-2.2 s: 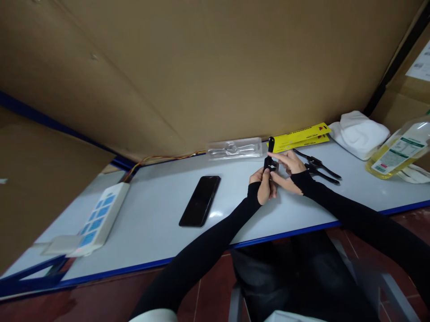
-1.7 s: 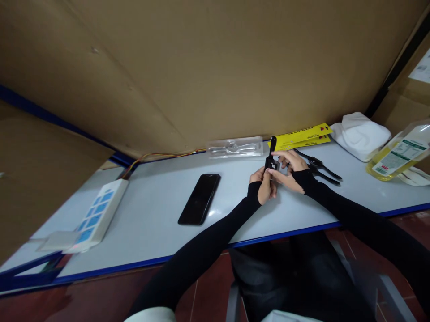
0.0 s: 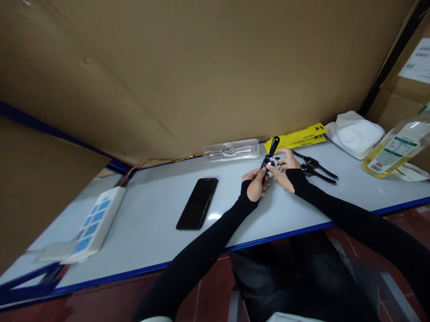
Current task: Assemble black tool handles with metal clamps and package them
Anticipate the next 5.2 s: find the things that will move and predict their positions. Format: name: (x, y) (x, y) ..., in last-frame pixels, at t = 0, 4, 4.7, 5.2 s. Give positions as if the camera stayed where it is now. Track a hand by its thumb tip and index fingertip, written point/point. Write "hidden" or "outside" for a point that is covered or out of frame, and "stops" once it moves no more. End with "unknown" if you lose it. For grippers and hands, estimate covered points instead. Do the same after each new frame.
right hand: (267, 166)/(274, 155) (265, 165)/(274, 154) (273, 169)/(269, 166) (272, 165)/(271, 161)

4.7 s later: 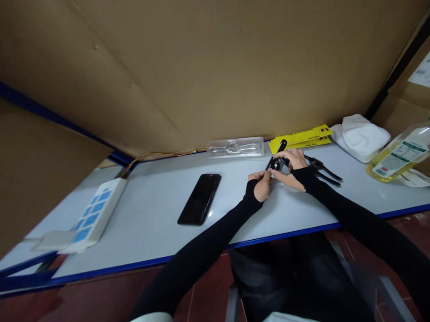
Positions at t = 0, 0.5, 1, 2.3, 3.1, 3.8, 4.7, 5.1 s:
black smartwatch: (274, 163) (273, 162) (266, 155) (256, 166) stops
black smartwatch: hidden hidden (304, 169) (294, 172) (274, 170) (275, 167) (270, 163) (269, 163)
small dark shiny film piece: hidden (282, 162) hidden (276, 183) stops
left hand: (277, 165)/(270, 178) (273, 166)/(273, 176) (260, 163)/(262, 164) (258, 168)/(253, 163) (278, 175)/(277, 176) (277, 171)/(278, 174) (272, 167)/(276, 171) (271, 167)/(275, 170)

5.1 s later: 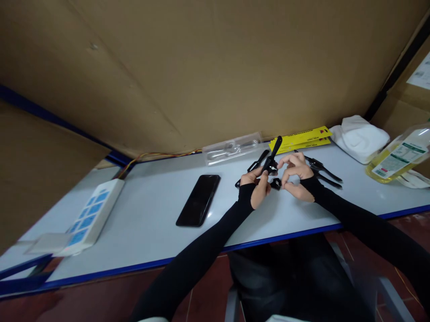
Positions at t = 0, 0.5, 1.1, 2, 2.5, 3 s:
black smartwatch: (269, 164) (270, 166) (271, 164) (271, 164) (272, 168) (286, 167)
left hand: (272, 167)/(276, 170) (275, 169)/(276, 170) (273, 168)/(276, 169) (273, 168)/(276, 170) (273, 170)/(277, 170) (279, 181)/(282, 169)
right hand: (287, 181)/(274, 180) (286, 182)/(277, 183) (287, 180)/(273, 155) (280, 182)/(273, 161) (281, 182)/(275, 182) (281, 160)/(271, 166)

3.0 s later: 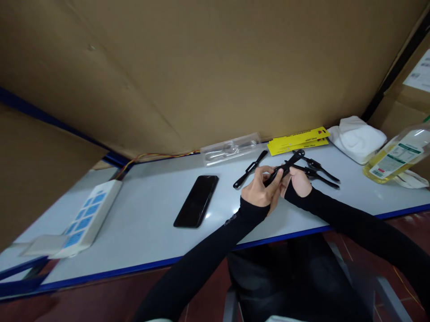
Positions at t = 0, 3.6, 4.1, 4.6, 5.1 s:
black smartwatch: (284, 168) (284, 170) (254, 162) (246, 164) (246, 167)
left hand: (277, 182)/(280, 170) (276, 177)/(278, 168) (250, 162)/(251, 168) (243, 167)/(241, 172) (248, 172)/(241, 166)
right hand: (279, 161)/(268, 167) (281, 153)/(276, 166) (283, 176)/(286, 178) (278, 184)/(281, 178) (298, 168)/(295, 166)

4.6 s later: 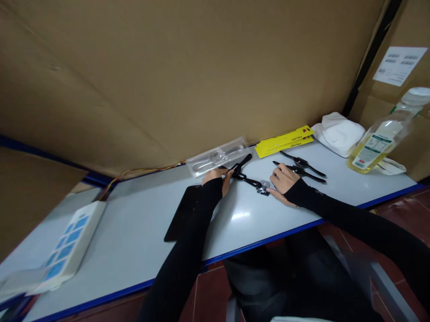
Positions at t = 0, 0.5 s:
right hand: (269, 185)/(271, 179) (287, 166)/(285, 165)

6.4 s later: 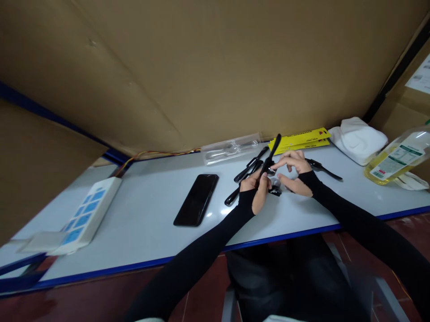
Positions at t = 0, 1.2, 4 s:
right hand: (275, 177)/(268, 170) (266, 164)/(272, 164) unknown

